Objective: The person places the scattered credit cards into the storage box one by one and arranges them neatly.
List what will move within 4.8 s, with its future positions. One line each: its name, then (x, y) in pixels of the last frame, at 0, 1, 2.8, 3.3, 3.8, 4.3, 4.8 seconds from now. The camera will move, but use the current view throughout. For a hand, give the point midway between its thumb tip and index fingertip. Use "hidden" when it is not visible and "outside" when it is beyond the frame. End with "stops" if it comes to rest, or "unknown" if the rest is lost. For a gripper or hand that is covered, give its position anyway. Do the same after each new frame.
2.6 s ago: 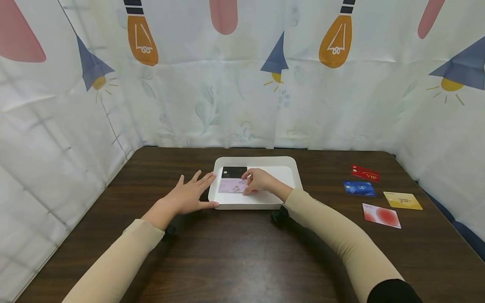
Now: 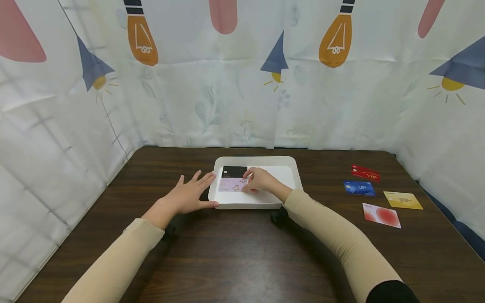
right hand: (235, 186) (262, 171) (354, 175) (364, 185) stops

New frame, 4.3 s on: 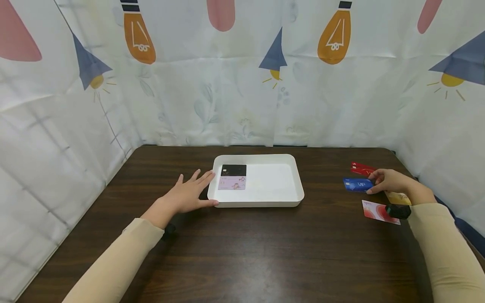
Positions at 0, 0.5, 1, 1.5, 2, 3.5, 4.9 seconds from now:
blue VIP card: (358, 184) (357, 183) (357, 180) (360, 181) (353, 178) (302, 173) (249, 179)
right hand: (366, 187) (365, 186) (366, 181) (368, 179) (364, 177) (310, 170) (254, 175)

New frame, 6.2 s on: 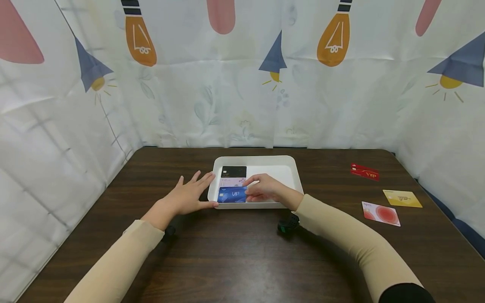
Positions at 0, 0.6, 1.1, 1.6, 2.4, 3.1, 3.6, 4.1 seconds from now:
right hand: (236, 191) (234, 195) (234, 199) (234, 200) (232, 200) (234, 198) (247, 187) (270, 178)

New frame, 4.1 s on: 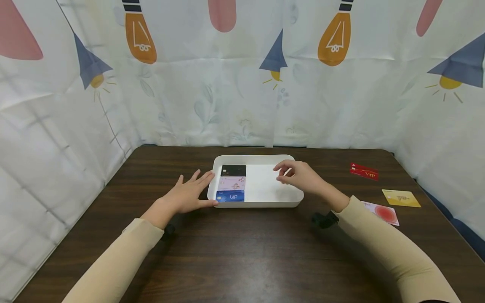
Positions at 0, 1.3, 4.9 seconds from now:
right hand: (270, 177) (343, 154) unknown

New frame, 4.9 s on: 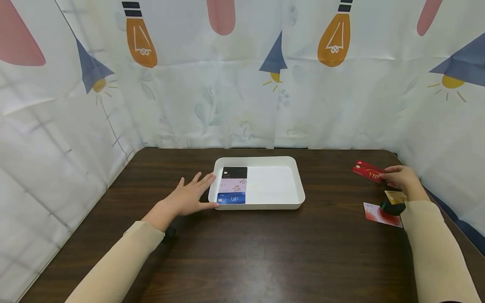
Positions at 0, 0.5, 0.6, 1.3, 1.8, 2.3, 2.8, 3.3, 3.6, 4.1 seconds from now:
dark red VIP card: hidden hidden hidden (352, 162) (336, 160) (318, 164) (301, 168) (282, 171) (271, 171) (261, 170)

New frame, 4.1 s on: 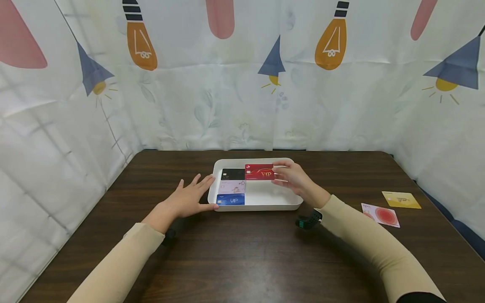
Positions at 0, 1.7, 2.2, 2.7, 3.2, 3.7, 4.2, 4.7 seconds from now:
right hand: (266, 166) (263, 163) (263, 164) (260, 171) stops

